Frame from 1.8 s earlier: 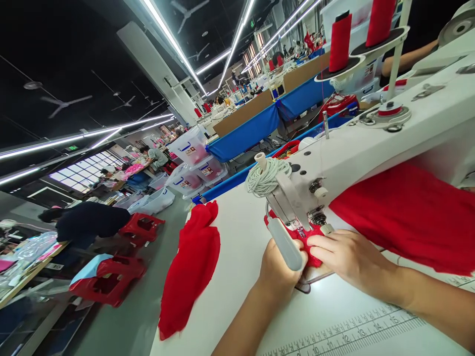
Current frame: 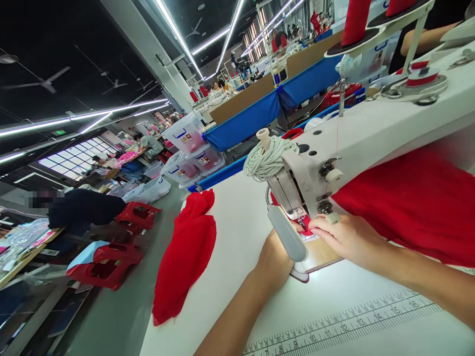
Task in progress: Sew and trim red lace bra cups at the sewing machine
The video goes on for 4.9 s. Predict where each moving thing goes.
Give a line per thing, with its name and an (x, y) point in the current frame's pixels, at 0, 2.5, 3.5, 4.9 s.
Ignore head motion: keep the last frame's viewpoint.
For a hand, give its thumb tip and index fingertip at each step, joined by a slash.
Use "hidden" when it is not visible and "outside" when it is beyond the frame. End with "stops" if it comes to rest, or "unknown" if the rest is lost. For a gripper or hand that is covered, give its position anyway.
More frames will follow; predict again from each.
left hand: (296, 238)/(309, 234) (321, 275)/(309, 241) (316, 262)/(313, 243) (311, 260)/(308, 234)

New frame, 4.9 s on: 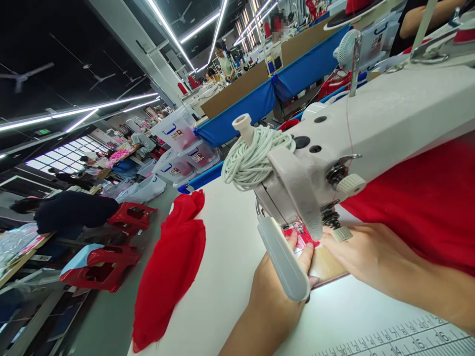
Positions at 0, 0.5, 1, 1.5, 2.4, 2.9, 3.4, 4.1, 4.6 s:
left hand: (313, 278)/(308, 245) (297, 233)/(301, 238) (297, 233)/(300, 241) (294, 230)/(293, 243) (300, 235)/(300, 237) (308, 250)/(313, 265) (305, 259)/(308, 245) (301, 259)/(293, 230) (300, 252)/(291, 230)
right hand: (342, 243)/(345, 260) (333, 236)/(335, 244) (322, 216)/(319, 225) (316, 221)/(317, 221) (321, 217)/(322, 226) (336, 233)/(332, 248) (332, 236)/(344, 256) (336, 225)/(352, 252) unknown

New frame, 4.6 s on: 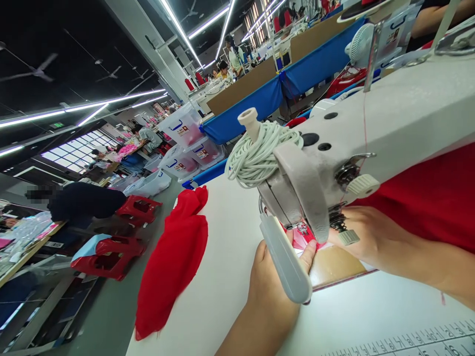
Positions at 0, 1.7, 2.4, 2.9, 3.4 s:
red lace bra cup piece: (304, 239) (317, 236) (306, 241) (308, 241) (311, 242)
left hand: (302, 253)/(293, 230) (319, 294)/(317, 246) (319, 291)/(315, 246) (294, 284)/(308, 290) unknown

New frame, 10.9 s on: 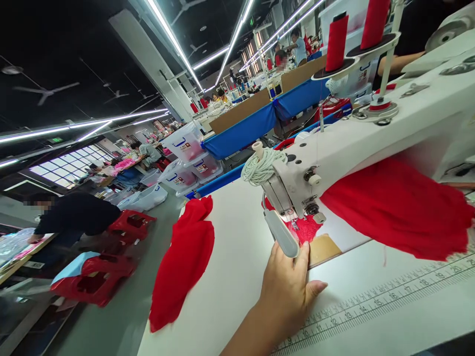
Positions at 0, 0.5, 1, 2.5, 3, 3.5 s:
left hand: (327, 284)/(306, 244) (291, 245)/(296, 251) unknown

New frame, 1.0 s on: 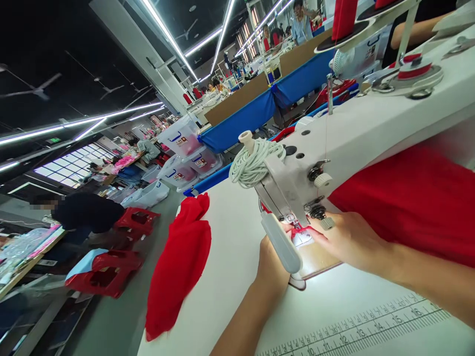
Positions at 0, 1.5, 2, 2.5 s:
right hand: (317, 226)/(320, 236) (322, 244)/(318, 251) unknown

